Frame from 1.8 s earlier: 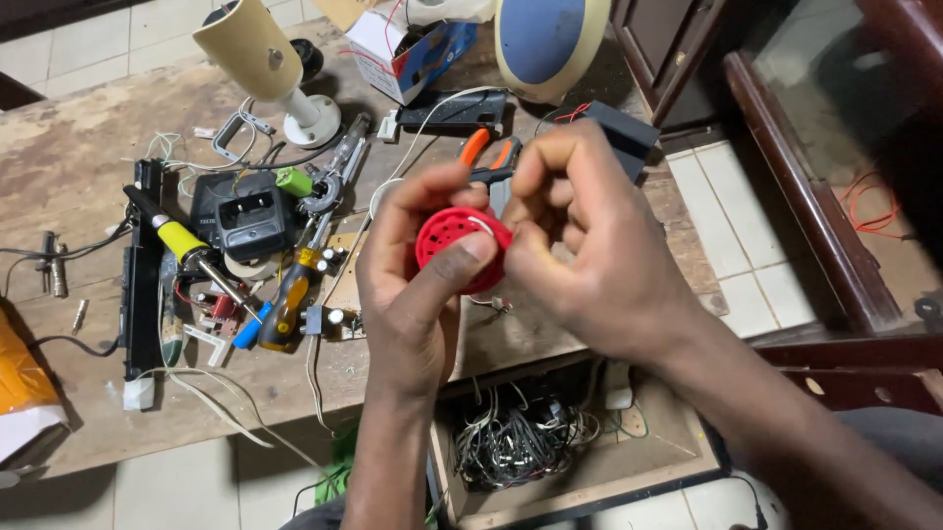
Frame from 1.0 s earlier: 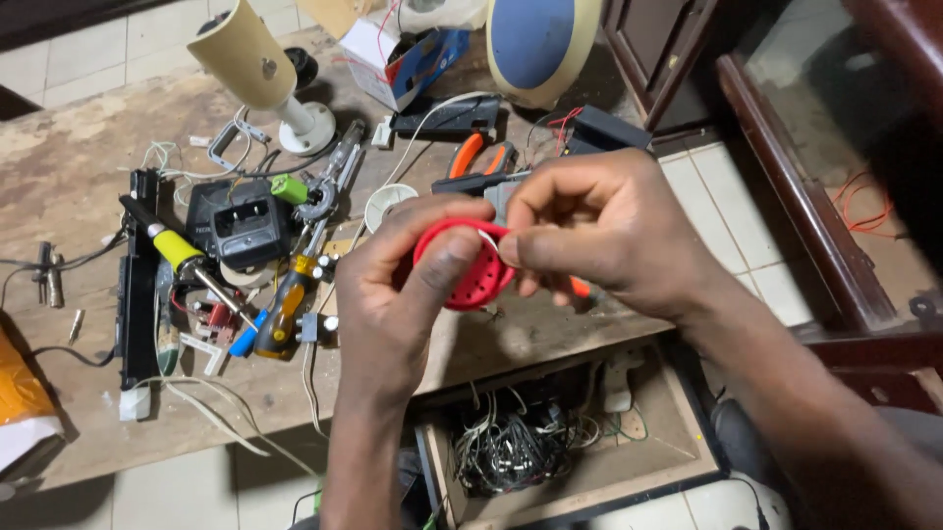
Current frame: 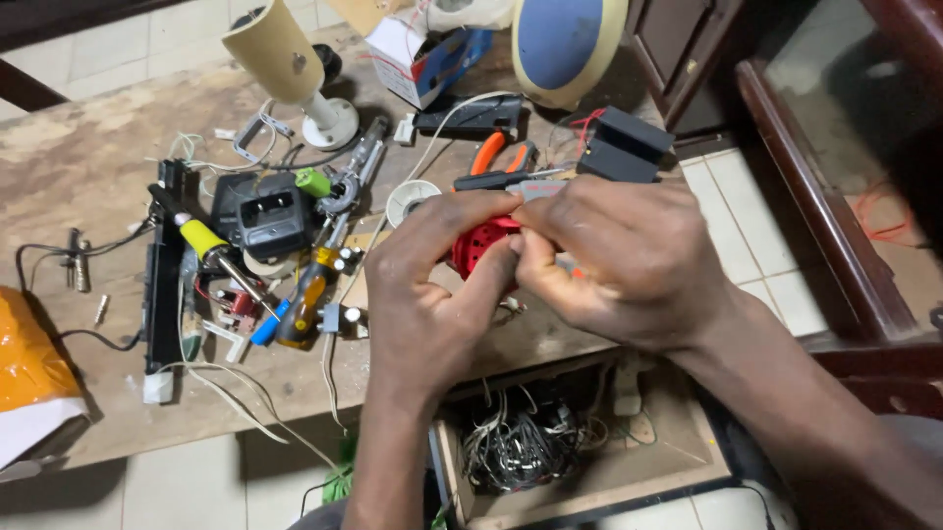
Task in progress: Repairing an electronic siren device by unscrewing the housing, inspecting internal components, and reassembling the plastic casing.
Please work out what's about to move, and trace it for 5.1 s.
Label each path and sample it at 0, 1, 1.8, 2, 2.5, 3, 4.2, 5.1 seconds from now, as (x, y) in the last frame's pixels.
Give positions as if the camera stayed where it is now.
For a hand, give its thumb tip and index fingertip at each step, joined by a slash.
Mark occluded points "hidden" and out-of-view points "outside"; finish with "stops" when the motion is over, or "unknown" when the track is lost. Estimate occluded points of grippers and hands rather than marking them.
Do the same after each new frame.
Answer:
red cylindrical speaker housing: (483, 247) (527, 242) (523, 243) (544, 222) (552, 203) (547, 219) (557, 218) (537, 232)
left hand: (509, 239)/(518, 206) (455, 223)/(470, 208) (486, 261)/(469, 226) (472, 254)/(469, 227) (495, 234)/(490, 222) (515, 255)/(513, 255) (540, 253)/(535, 245) (508, 259)/(507, 277)
right hand: (536, 216)/(525, 224) (578, 255)/(509, 190) (559, 258)/(508, 191) (586, 249)/(524, 182) (549, 269)/(532, 179) (544, 268)/(526, 205) (554, 253)/(549, 211) (539, 266)/(535, 188)

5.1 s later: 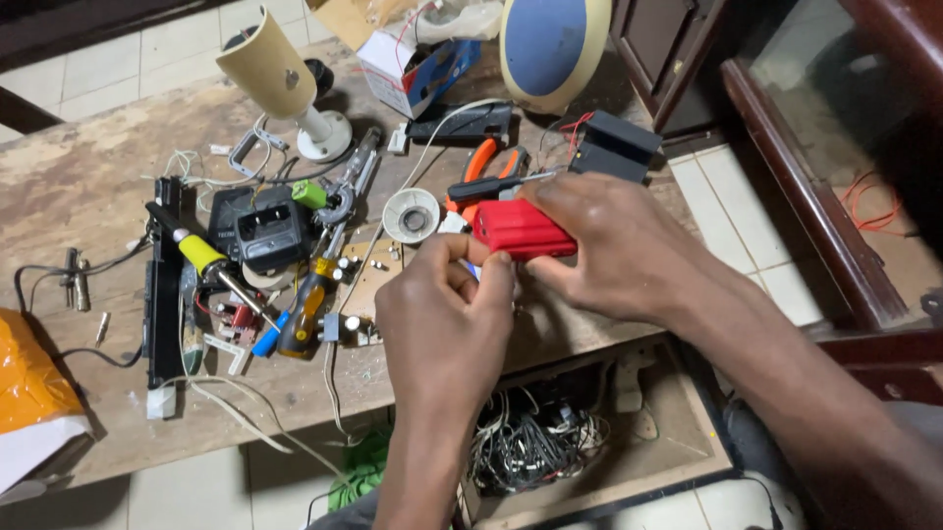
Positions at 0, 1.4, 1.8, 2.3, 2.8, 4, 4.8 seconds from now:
red cylindrical speaker housing: (525, 231) (490, 257) (480, 277) (427, 282) (442, 293) (239, 220) (354, 84)
left hand: (497, 258)/(497, 276) (570, 270)/(501, 208) (558, 283)/(527, 245) (379, 212)/(419, 228) (403, 223)/(442, 242) (274, 239)/(144, 212) (322, 113)/(268, 79)
right hand: (529, 264)/(522, 188) (484, 283)/(484, 261) (474, 320)/(491, 254) (451, 345)/(446, 251) (456, 335)/(445, 269) (487, 264)/(485, 268) (480, 291)/(479, 286)

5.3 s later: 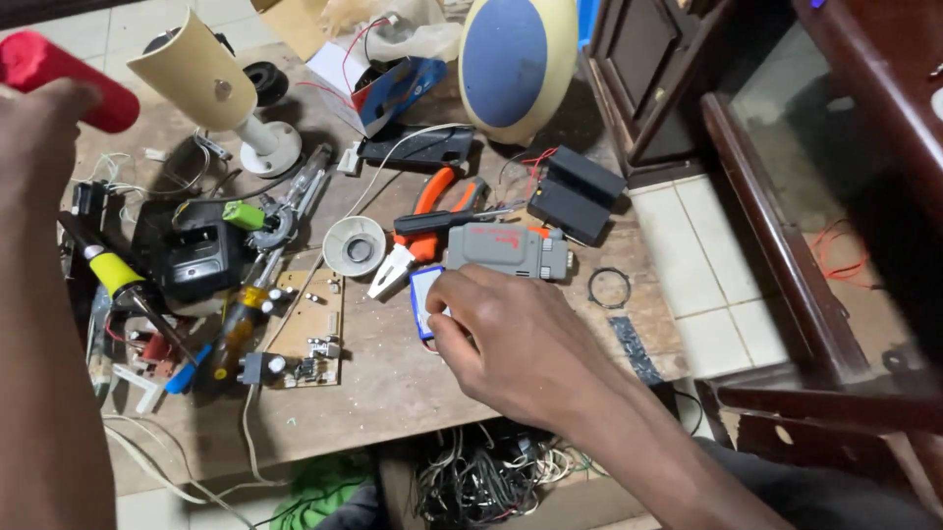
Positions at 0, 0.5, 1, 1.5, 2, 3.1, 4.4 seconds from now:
red cylindrical speaker housing: (68, 82) (135, 117) stops
black charging dock with cable: (203, 261) (203, 261) (203, 261) (203, 261) (194, 269) (480, 280) (474, 280)
left hand: (93, 91)/(55, 80) (136, 99)/(50, 45) (231, 66)/outside (251, 257)/(148, 230) (138, 260)/(176, 265) (517, 356)/(429, 214) (512, 355)/(420, 204)
right hand: (438, 317)/(440, 326) (445, 324)/(449, 328) (482, 304)/(476, 310) (468, 301)/(464, 304) (441, 301)/(441, 307) (508, 202)/(468, 224) (502, 207)/(463, 209)

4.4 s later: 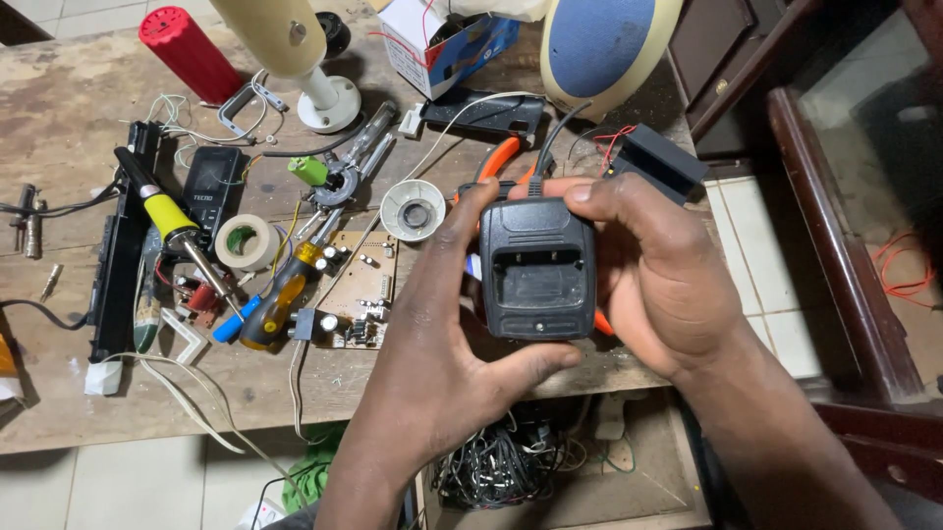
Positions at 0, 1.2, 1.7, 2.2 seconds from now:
black charging dock with cable: (538, 269) (457, 288) (450, 299) (453, 295)
left hand: (576, 353)/(492, 182) (368, 217)/(497, 205) stops
right hand: (581, 192)/(532, 192) (514, 244)/(508, 225) (505, 279)/(514, 236) (517, 265)/(513, 235)

